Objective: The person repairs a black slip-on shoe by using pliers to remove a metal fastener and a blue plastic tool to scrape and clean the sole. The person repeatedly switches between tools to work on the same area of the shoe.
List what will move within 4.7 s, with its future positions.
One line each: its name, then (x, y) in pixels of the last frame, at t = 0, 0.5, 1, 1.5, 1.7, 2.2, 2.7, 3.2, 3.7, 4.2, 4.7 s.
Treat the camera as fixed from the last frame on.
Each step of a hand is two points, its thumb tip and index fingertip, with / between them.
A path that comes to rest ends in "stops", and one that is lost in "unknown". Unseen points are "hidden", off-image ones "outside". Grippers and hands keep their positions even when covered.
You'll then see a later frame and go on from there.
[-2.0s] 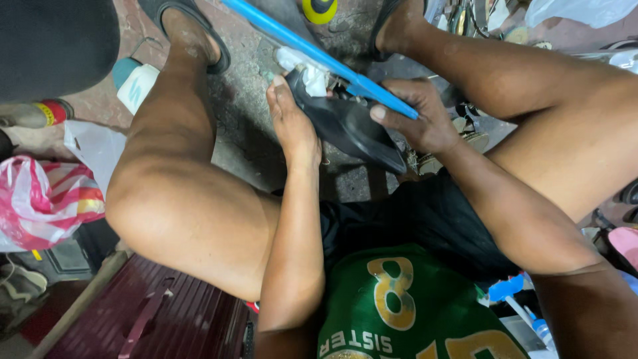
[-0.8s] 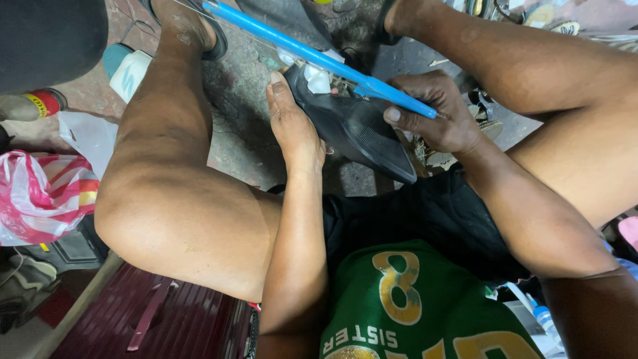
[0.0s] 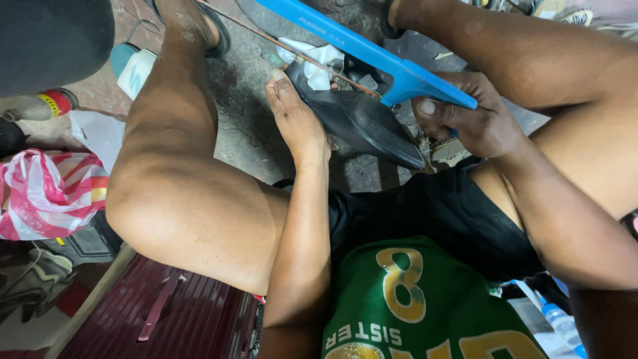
black pointed high-heel shoe: (359, 122) (356, 118) (354, 113) (375, 112) (380, 111) (394, 112) (376, 104) (352, 124) (309, 267) (309, 312) (306, 320)
blue hacksaw: (344, 48) (343, 67) (315, 56) (370, 62) (387, 66) (401, 60) (360, 54) (392, 95) (370, 142) (355, 162) (350, 173)
white cloth scrap: (315, 63) (310, 69) (312, 66) (335, 56) (336, 56) (354, 52) (351, 40) (313, 71) (283, 146) (296, 179) (315, 190)
left hand: (274, 76)/(289, 66) (274, 78)/(286, 68) (281, 74)/(285, 68) (310, 62)/(309, 58) (308, 62)/(310, 60) (329, 57)/(328, 56) (321, 53)/(321, 53) (272, 94)/(276, 83) (204, 219)/(238, 162) (232, 305)/(251, 218) (229, 268)/(274, 216)
right hand: (423, 107)/(424, 116) (419, 130)/(409, 123) (372, 115)/(379, 113) (428, 124)/(422, 119) (446, 135)/(442, 132) (439, 129)/(433, 120) (410, 113)/(414, 107) (459, 179)/(466, 175) (422, 192)/(434, 188) (361, 185)/(359, 169) (374, 189)/(365, 179)

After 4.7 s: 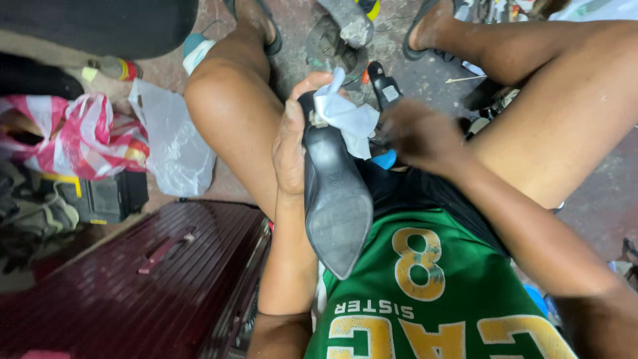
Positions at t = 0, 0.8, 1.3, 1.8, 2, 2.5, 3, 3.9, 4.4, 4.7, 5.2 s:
black pointed high-heel shoe: (334, 189) (310, 150) (347, 121) (356, 107) (359, 93) (385, 60) (386, 57) (380, 118) (379, 146) (380, 146) (392, 154)
blue hacksaw: (384, 158) (384, 158) (384, 158) (384, 158) (384, 158) (345, 102) (366, 79) stops
white cloth scrap: (347, 115) (534, 80) (543, 125) (522, 119) stops
red and black pliers: (372, 126) (372, 126) (372, 126) (372, 126) (372, 126) (372, 126) (359, 113) (449, 129) (520, 142) (618, 107) (439, 188)
left hand: (286, 103)/(325, 81) (280, 49)/(310, 44) outside/(366, 13) (328, 4)/(360, 21) outside/(349, 18) outside/(356, 19) outside/(355, 13) (340, 23)/(390, 29) (348, 41)/(397, 41) (350, 52)/(402, 48) (371, 67)/(413, 67)
right hand: (394, 136)/(387, 125) outside (573, 128)/(576, 119) (498, 184)/(492, 182) (508, 154)/(500, 152) (339, 127)/(338, 124) (379, 135)/(377, 133) (480, 120)/(478, 116) (524, 151)/(517, 147) (613, 114)/(609, 113) (471, 205)/(441, 213)

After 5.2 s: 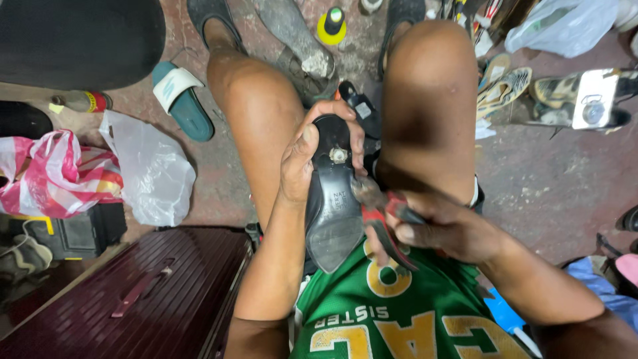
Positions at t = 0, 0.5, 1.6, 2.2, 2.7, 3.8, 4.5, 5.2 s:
black pointed high-heel shoe: (333, 194) (341, 193) (366, 193) (368, 188) (370, 183) (355, 192) (336, 216) (343, 211)
red and black pliers: (383, 214) (379, 206) (392, 215) (392, 213) (390, 212) (396, 206) (431, 217) (372, 221)
left hand: (305, 127)/(347, 118) (324, 140)/(358, 127) (359, 148)/(374, 142) (359, 142)/(381, 140) (365, 147)/(382, 134) (376, 199)/(380, 173) (349, 172)/(341, 160) (331, 143)/(337, 142)
right hand: (399, 234)/(380, 240) (400, 215)/(397, 232) (405, 219)/(393, 235) (412, 219)/(399, 234) (417, 220)/(398, 229) (422, 227)/(416, 209) (448, 231)/(429, 218) (395, 224)/(375, 241)

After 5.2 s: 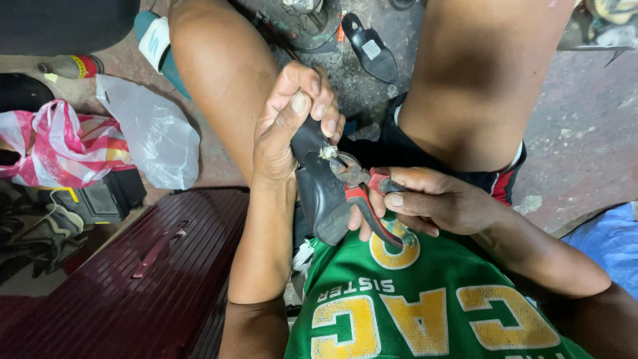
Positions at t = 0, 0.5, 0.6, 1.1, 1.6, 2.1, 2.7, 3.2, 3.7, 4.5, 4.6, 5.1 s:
black pointed high-heel shoe: (321, 184) (317, 186) (316, 184) (305, 179) (311, 170) (315, 162) (315, 153) (315, 144) (312, 154) (314, 167) (314, 161) (311, 168)
red and black pliers: (367, 189) (368, 198) (367, 196) (357, 202) (358, 199) (362, 201) (362, 201) (360, 187) (369, 179) (385, 171) (375, 187) (361, 186)
left hand: (298, 98)/(312, 95) (313, 112)/(323, 115) (314, 109)/(323, 110) (297, 110)/(312, 116) (315, 101)/(326, 105) (313, 98)/(326, 109) (314, 94)/(327, 106) (311, 86)/(330, 99) (312, 96)/(328, 108) (297, 81)/(318, 96) (298, 89)/(319, 100) (304, 89)/(324, 109)
right hand: (390, 196)/(369, 214) (388, 196)/(370, 216) (383, 196)/(366, 211) (377, 201)/(377, 221) (373, 199)/(353, 212) (368, 212)/(360, 227) (373, 211)/(352, 219) (364, 196)/(358, 222) (374, 197)/(393, 216) (396, 186)/(402, 203) (392, 199)/(401, 216) (374, 199)/(363, 217)

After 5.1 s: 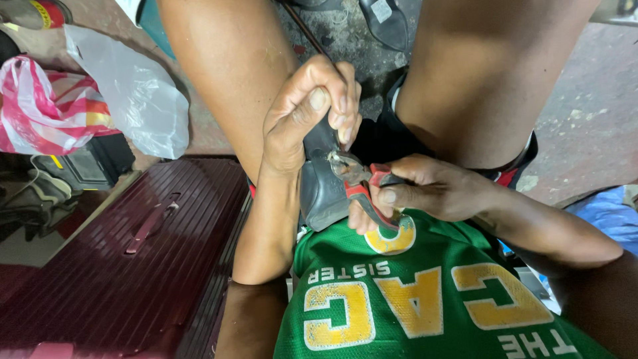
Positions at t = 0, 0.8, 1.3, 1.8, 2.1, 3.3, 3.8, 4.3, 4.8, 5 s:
black pointed high-heel shoe: (321, 179) (325, 173) (328, 181) (325, 183) (325, 182) (343, 168) (338, 176) (336, 181) (334, 175) (333, 175)
red and black pliers: (367, 184) (371, 182) (373, 173) (375, 191) (375, 195) (385, 186) (392, 176) (388, 191) (388, 198) (388, 199)
left hand: (317, 95)/(336, 111) (322, 98)/(341, 112) (325, 88)/(340, 105) (316, 98)/(336, 112) (326, 104)/(342, 116) (346, 94)/(353, 114) (337, 87)/(352, 103) (337, 101)/(350, 120) stops
right hand: (381, 201)/(367, 215) (369, 202)/(384, 218) (374, 194)/(389, 206) (386, 208)/(368, 223) (389, 209)/(371, 229) (384, 202)/(407, 225) (403, 195)/(404, 206) (400, 209)/(399, 222) (403, 211)/(400, 224) (407, 215)/(404, 232)

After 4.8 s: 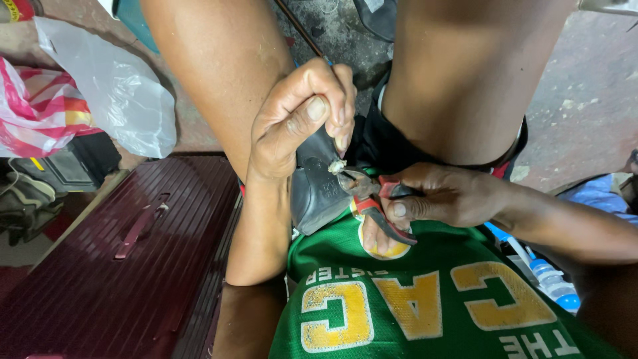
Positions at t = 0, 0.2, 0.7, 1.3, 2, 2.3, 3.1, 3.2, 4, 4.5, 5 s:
black pointed high-heel shoe: (315, 182) (314, 181) (322, 174) (329, 155) (320, 182) (309, 202) (300, 215) (300, 214) (314, 215) (332, 215) (338, 222)
red and black pliers: (376, 197) (375, 199) (378, 203) (384, 187) (378, 189) (372, 177) (395, 200) (396, 198) (396, 203) (380, 207) (385, 223)
left hand: (314, 108)/(331, 125) (317, 109)/(334, 126) (337, 105)/(350, 119) (338, 87)/(350, 109) (333, 91)/(346, 112) (324, 81)/(333, 105) (376, 126)/(372, 150) (380, 130)/(376, 151) (378, 122)/(372, 146) (352, 116)/(357, 141) (360, 139)/(364, 160)
right hand: (391, 212)/(388, 224) (394, 216)/(391, 233) (395, 219)/(398, 233) (376, 207)/(403, 228) (372, 209)/(399, 228) (369, 202)/(386, 228) (407, 226)/(403, 241) (409, 221)/(413, 230) (406, 224)/(425, 237) (389, 226)/(388, 235) (387, 249)/(377, 259)

